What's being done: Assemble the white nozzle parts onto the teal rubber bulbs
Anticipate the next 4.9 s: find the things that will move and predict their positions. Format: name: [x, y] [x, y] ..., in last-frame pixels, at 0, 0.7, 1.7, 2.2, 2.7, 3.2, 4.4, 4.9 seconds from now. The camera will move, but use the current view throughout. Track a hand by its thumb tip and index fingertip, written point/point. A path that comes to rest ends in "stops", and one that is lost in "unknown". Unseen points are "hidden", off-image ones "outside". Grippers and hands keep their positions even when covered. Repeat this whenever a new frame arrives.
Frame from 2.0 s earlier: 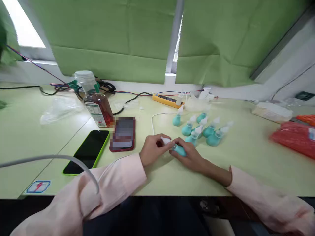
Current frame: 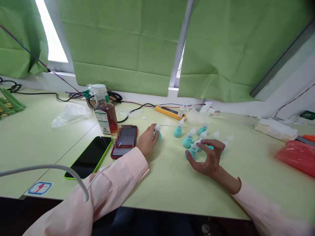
teal rubber bulb: [191, 153] [188, 150] [177, 164] [178, 164] [177, 166] [180, 164] [179, 166] [180, 148]
white nozzle tip: [197, 144] [188, 140] [177, 153] [174, 155] hidden hidden [176, 137] [176, 137]
clear plastic nozzle collar: [194, 147] [187, 145] [179, 154] [174, 160] [168, 156] [171, 155] [165, 150] [167, 147]
left hand: [159, 133]/[159, 126] [157, 134]/[153, 123] [178, 157]/[172, 167] [179, 157]/[173, 159] [168, 145]/[165, 152] [171, 145]/[169, 144] [171, 146]/[163, 155] [170, 141]/[164, 148]
right hand: [189, 150]/[197, 144] [182, 150]/[186, 137] [171, 168]/[168, 161] [170, 167]/[169, 161] [170, 169]/[169, 164] [172, 166]/[172, 161] [171, 171]/[172, 168] [177, 152]/[178, 141]

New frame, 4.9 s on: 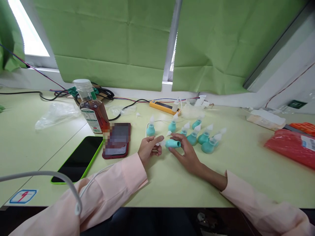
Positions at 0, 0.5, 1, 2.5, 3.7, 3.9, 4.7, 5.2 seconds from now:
teal rubber bulb: [173, 144] [176, 155] stops
clear plastic nozzle collar: [161, 143] [163, 145] [177, 147] [175, 151] [173, 150] [174, 150] [173, 150] [174, 144]
left hand: [164, 137]/[158, 144] [170, 149]/[166, 143] [173, 150]/[171, 143] [170, 153]/[171, 157] [173, 155]/[172, 155] [171, 153]/[173, 154] [170, 150]/[169, 152] [166, 142]/[165, 147]
right hand: [172, 148]/[172, 137] [171, 156]/[172, 138] [179, 148]/[175, 146] [175, 154]/[173, 153] [175, 152]/[172, 154] [175, 150]/[172, 153] [173, 150]/[170, 150] [179, 142]/[173, 144]

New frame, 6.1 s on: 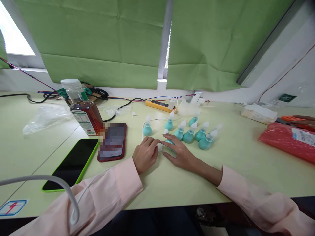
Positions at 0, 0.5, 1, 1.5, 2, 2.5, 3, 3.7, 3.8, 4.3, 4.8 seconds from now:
teal rubber bulb: [170, 146] [170, 150] [157, 141] [152, 138] [155, 145] [153, 138] stops
teal rubber bulb: [179, 134] [179, 134] [177, 134] [172, 151] [175, 156] [174, 160] [181, 152] [174, 153] [172, 157] [171, 160] [172, 153]
clear plastic nozzle collar: [160, 147] hidden hidden hidden hidden [145, 138] stops
white nozzle tip: [183, 124] [183, 124] [181, 129] [174, 138] [164, 151] [161, 150] [166, 156] hidden hidden hidden hidden
clear plastic nozzle collar: [181, 128] [178, 133] [176, 138] [173, 143] [171, 154] [167, 159] [176, 147] [167, 146] [166, 147] [167, 149] [167, 146]
left hand: [157, 147]/[161, 143] [174, 163]/[187, 157] [160, 146]/[167, 146] [153, 144]/[158, 141] [163, 154]/[161, 145] [159, 141]/[160, 155] [166, 157]/[163, 155] [162, 152]/[160, 148] [166, 153]/[162, 150] [163, 151]/[163, 158] [163, 148]/[164, 149]
right hand: [166, 152]/[160, 144] [183, 127]/[186, 116] [182, 131]/[181, 125] [173, 147]/[178, 130] [169, 156]/[167, 155] [165, 162]/[168, 162] [176, 153]/[175, 145] [169, 151]/[166, 145] [169, 152]/[165, 146] [169, 156]/[165, 149] [168, 155]/[167, 144]

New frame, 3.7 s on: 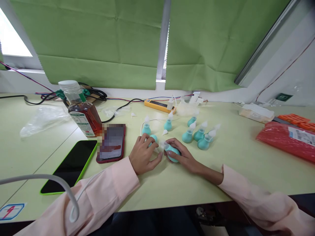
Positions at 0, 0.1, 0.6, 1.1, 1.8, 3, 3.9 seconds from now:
teal rubber bulb: [173, 154] [171, 157] [170, 161] [171, 154] [170, 157] [174, 154] [173, 165]
clear plastic nozzle collar: [166, 146] [165, 147] [166, 149] [166, 147] [164, 145] [163, 148] [158, 160]
left hand: [162, 152]/[160, 149] [165, 154]/[161, 151] [162, 151]/[162, 159] [162, 148]/[163, 150] [162, 147]/[161, 150] [154, 149]/[150, 154] [161, 148]/[152, 165]
right hand: [168, 152]/[165, 146] [168, 153]/[164, 147] [169, 156]/[164, 150] [167, 155]/[167, 145] [167, 150]/[164, 147] [166, 150]/[166, 150] [164, 172]/[166, 166]

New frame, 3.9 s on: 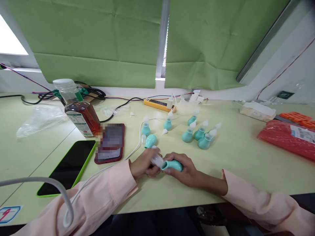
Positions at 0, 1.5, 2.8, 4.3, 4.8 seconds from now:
teal rubber bulb: [173, 166] [161, 138] stops
teal rubber bulb: [187, 136] [186, 137] [154, 164] [175, 174] [176, 172]
clear plastic nozzle collar: [157, 161] [154, 151] hidden hidden hidden
white nozzle tip: [193, 125] hidden [174, 144] hidden hidden
clear plastic nozzle collar: [190, 130] hidden [163, 160] [168, 154] [168, 153]
left hand: [160, 148]/[152, 166] [157, 151]/[157, 146] [166, 162]/[168, 162] [161, 159]/[167, 156] [162, 158]/[166, 158]
right hand: [164, 173]/[166, 167] [193, 124]/[181, 117] [173, 135]/[183, 146] [167, 154]/[167, 158] [168, 152]/[172, 158]

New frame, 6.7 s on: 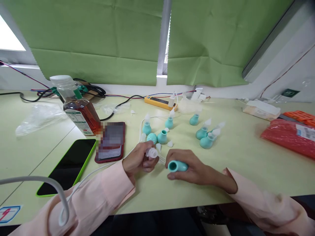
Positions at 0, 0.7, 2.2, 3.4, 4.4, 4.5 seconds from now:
teal rubber bulb: [178, 167] [174, 135] stops
teal rubber bulb: [207, 142] [207, 142] hidden [179, 157] [170, 168] [169, 169]
white nozzle tip: [216, 132] [216, 132] [170, 170] [157, 159] hidden hidden
left hand: [157, 143]/[151, 159] [161, 160]/[165, 158] [169, 166]/[162, 176] [159, 153]/[153, 153] [163, 160]/[168, 156] [164, 161]/[169, 159]
right hand: [169, 175]/[169, 170] [179, 133]/[180, 122] [170, 165]/[170, 167] [169, 160]/[166, 163] [167, 166]/[169, 153] [166, 166]/[169, 153]

